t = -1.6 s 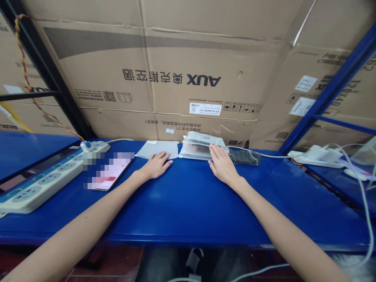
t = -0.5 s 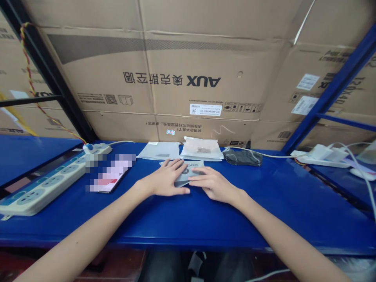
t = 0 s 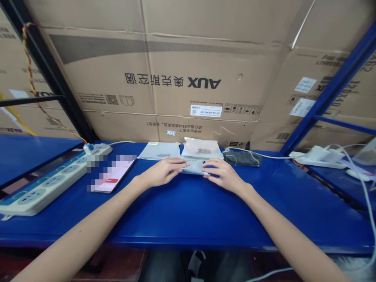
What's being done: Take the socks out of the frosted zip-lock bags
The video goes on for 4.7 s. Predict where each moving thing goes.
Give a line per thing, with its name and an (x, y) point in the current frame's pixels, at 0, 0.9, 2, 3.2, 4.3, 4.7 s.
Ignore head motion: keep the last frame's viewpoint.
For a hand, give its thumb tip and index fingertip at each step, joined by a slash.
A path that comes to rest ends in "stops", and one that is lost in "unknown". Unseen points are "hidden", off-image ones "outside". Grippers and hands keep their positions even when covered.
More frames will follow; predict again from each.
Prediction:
frosted zip-lock bag with Rockbros logo: (194, 166) (171, 164) (199, 159) (186, 157) (184, 172) (190, 177)
left hand: (182, 171)/(191, 166) (195, 178)/(199, 178) (171, 154)/(172, 155) (184, 174)/(189, 159) (186, 174)/(183, 153) (191, 181)/(191, 158)
right hand: (206, 175)/(201, 173) (201, 175)/(195, 176) (227, 151)/(221, 152) (204, 173)/(196, 166) (202, 179)/(189, 173) (198, 178)/(194, 164)

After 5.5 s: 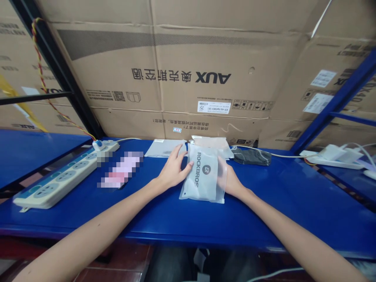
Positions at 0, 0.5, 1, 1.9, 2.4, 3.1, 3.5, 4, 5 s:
frosted zip-lock bag with Rockbros logo: (204, 173) (204, 170) (195, 158) (175, 157) (168, 156) (165, 148) stops
black socks with grey cuffs: (206, 174) (207, 171) (223, 151) (223, 175) (223, 176) (223, 177) (222, 177) (219, 177) (227, 160)
left hand: (192, 163)/(189, 155) (188, 159)/(187, 164) (178, 149)/(177, 155) (190, 171)/(182, 153) (172, 162)/(177, 162) (160, 157)/(169, 151) (172, 158)/(174, 152) (174, 157)/(174, 152) (175, 158)/(175, 154)
right hand: (208, 174)/(206, 156) (212, 169)/(211, 151) (224, 155)/(229, 146) (221, 166)/(216, 162) (220, 166)/(215, 162) (220, 167)/(214, 162) (219, 167)/(213, 163) (218, 185)/(209, 164) (230, 160)/(223, 153)

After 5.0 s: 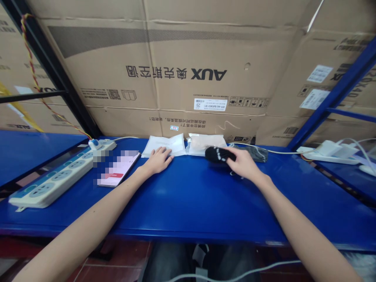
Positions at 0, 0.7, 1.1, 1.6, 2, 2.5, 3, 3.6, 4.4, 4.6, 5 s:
black socks with grey cuffs: (223, 157) (242, 148) (241, 147) (242, 147) (242, 148) (245, 147) stops
frosted zip-lock bag with white label: (205, 143) (205, 143) (205, 143) (205, 143) (205, 143) (205, 143) (206, 145) (198, 149) (194, 174) stops
beige socks with mustard trim: hidden hidden hidden hidden hidden (207, 143) (207, 143) (200, 149) (194, 171) stops
left hand: (172, 156)/(172, 152) (172, 158)/(172, 152) (172, 158)/(172, 153) (172, 158)/(173, 153) (172, 158)/(173, 153) (172, 158)/(172, 153) (172, 158)/(172, 153) (171, 153)/(171, 147) (189, 179)/(191, 162) (188, 190)/(196, 165) (190, 182)/(198, 164)
right hand: (227, 158)/(220, 151) (242, 153)/(235, 146) (241, 153)/(238, 146) (251, 149)/(245, 141) (244, 154)/(238, 145) (213, 165)/(208, 157) (211, 167)/(208, 153) (211, 166)/(205, 150) (214, 176)/(212, 169) (215, 182)/(210, 168) (215, 182)/(208, 164)

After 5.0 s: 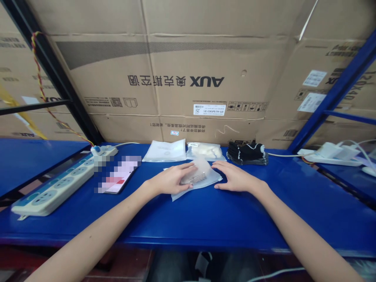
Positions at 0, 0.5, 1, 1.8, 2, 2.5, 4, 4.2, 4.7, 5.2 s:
frosted zip-lock bag with white label: (194, 177) (194, 168) (198, 180) (200, 206) (211, 196) (202, 193) (181, 178) (182, 177) (187, 181) (203, 178)
beige socks with mustard trim: (194, 175) (193, 167) (196, 180) (198, 206) (209, 197) (201, 194) (183, 179) (184, 178) (189, 183) (202, 181)
left hand: (191, 187)/(199, 168) (190, 174)/(193, 162) (194, 179)/(197, 176) (196, 174)/(196, 170) (196, 174)/(189, 176) (191, 165)/(192, 160) (169, 152)/(170, 155) (169, 152)/(170, 154) (176, 154)/(179, 155) (188, 164)/(192, 155)
right hand: (216, 187)/(209, 168) (218, 165)/(214, 165) (219, 163)/(214, 160) (204, 168)/(202, 160) (209, 163)/(208, 160) (196, 161)/(195, 158) (204, 173)/(204, 176) (208, 173)/(208, 178) (205, 168)/(200, 161) (208, 158)/(205, 157)

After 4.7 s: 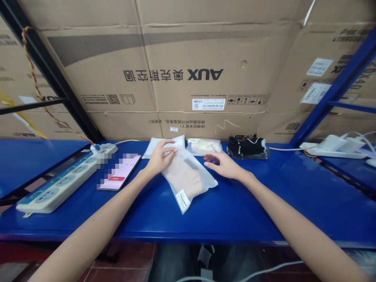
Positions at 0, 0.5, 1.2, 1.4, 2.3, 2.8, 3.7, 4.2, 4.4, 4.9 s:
frosted zip-lock bag with white label: (188, 177) (204, 174) (199, 172) (200, 173) (199, 172) (199, 172) (200, 172) (199, 172) (199, 172) (205, 177)
beige socks with mustard trim: (189, 179) (202, 176) (198, 174) (198, 173) (198, 173) (198, 173) (198, 173) (198, 173) (198, 173) (203, 176)
left hand: (176, 150)/(178, 151) (188, 160)/(192, 151) (193, 186)/(195, 159) (193, 185)/(195, 159) (192, 182)/(194, 160) unknown
right hand: (205, 164)/(200, 157) (208, 153)/(205, 153) (215, 162)/(210, 164) (216, 165)/(211, 166) (214, 160)/(211, 154) (215, 157)/(211, 155) (217, 161)/(212, 162) (210, 162)/(207, 168) (208, 164)/(204, 168) (204, 173)/(203, 169)

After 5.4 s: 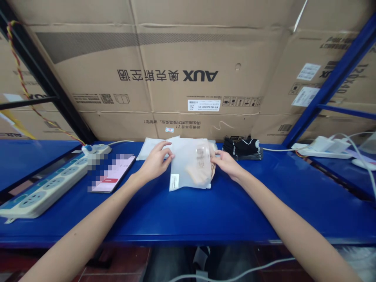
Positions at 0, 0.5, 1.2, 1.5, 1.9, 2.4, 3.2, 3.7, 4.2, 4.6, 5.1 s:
frosted zip-lock bag with white label: (190, 163) (170, 151) (165, 156) (163, 155) (164, 139) (161, 147) stops
beige socks with mustard trim: (201, 166) (219, 148) (212, 169) (211, 170) (211, 170) (211, 170) (213, 172) (229, 169) (247, 168) (251, 166) (252, 167)
left hand: (173, 156)/(172, 159) (154, 142)/(154, 144) (182, 168)/(170, 155) (172, 170)/(171, 169) (153, 143)/(159, 138) (164, 160)/(163, 149) (172, 162)/(169, 151) stops
right hand: (207, 158)/(207, 156) (224, 144)/(224, 140) (206, 167)/(200, 164) (205, 167)/(200, 165) (205, 167)/(198, 165) (204, 168)/(199, 163) (215, 180)/(201, 165) (196, 176)/(195, 163) (221, 170)/(206, 162) (221, 167)/(209, 164) (204, 169)/(209, 156)

